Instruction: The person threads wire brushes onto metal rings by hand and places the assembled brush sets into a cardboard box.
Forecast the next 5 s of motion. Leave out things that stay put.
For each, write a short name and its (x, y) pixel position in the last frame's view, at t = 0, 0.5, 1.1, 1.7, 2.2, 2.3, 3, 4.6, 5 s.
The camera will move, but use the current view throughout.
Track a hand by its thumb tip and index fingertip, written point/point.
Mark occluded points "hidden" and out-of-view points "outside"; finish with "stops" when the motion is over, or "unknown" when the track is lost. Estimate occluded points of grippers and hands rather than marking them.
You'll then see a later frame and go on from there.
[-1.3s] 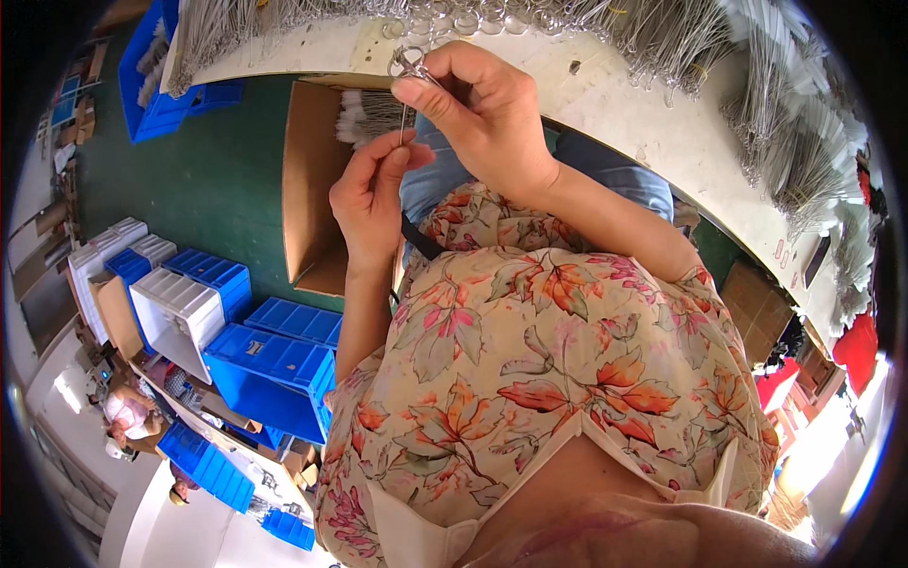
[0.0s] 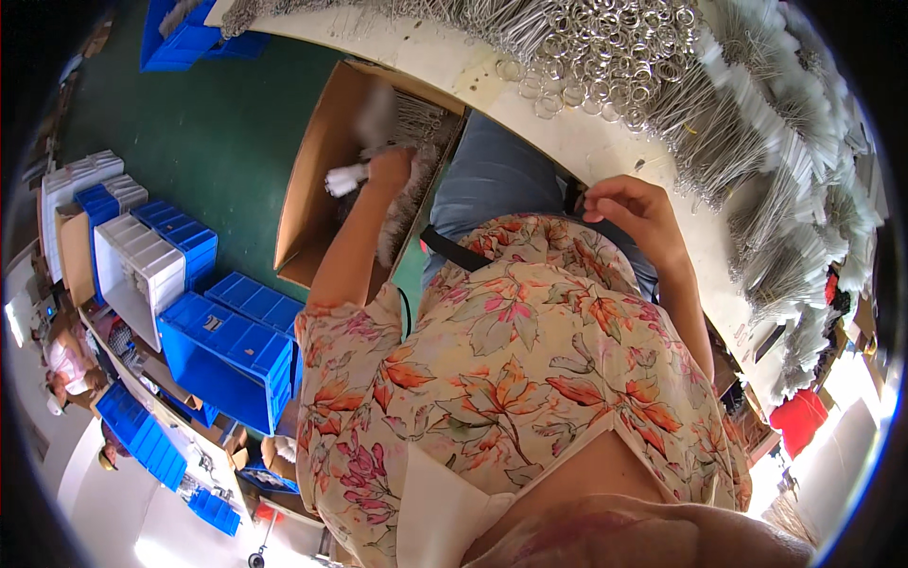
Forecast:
small bunch of white-bristled wire brushes: hidden hidden hidden hidden hidden hidden hidden outside (697, 38)
left hand: (405, 165)/(408, 155) (359, 134)/(373, 126) unknown
right hand: (599, 200)/(589, 192) (643, 168)/(631, 158) (782, 98)/(775, 88) (756, 8)/(755, 13) (866, 202)/(861, 201) (849, 208)/(846, 214) (808, 201)/(812, 207) unknown

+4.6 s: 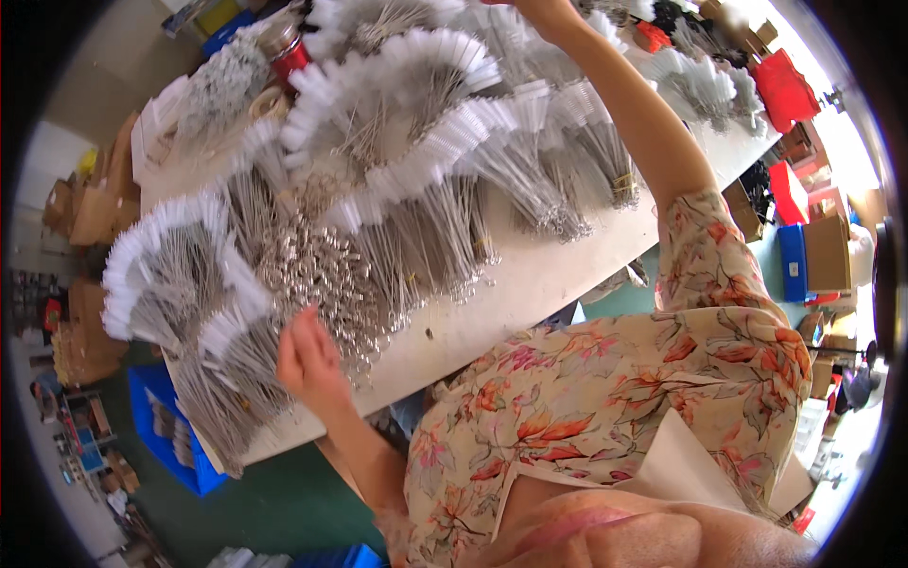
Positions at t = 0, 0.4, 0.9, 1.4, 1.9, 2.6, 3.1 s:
small bunch of white-bristled wire brushes: (302, 327) (342, 293) (478, 275) (519, 289) (511, 279) (442, 296) (448, 292)
metal ring: hidden hidden hidden hidden (327, 268) (365, 302) (374, 332)
left hand: (299, 320)/(309, 302) (358, 245)/(350, 236) (425, 313)/(341, 279) (429, 303)/(413, 293) (335, 264)/(323, 270) (358, 302)/(348, 283) (367, 331)/(365, 308)
right hand: outside (389, 223)/(369, 209) (425, 297)/(418, 300) (489, 303)/(492, 306) (449, 303)/(447, 302) (388, 324)/(382, 316) (408, 349)/(397, 343)

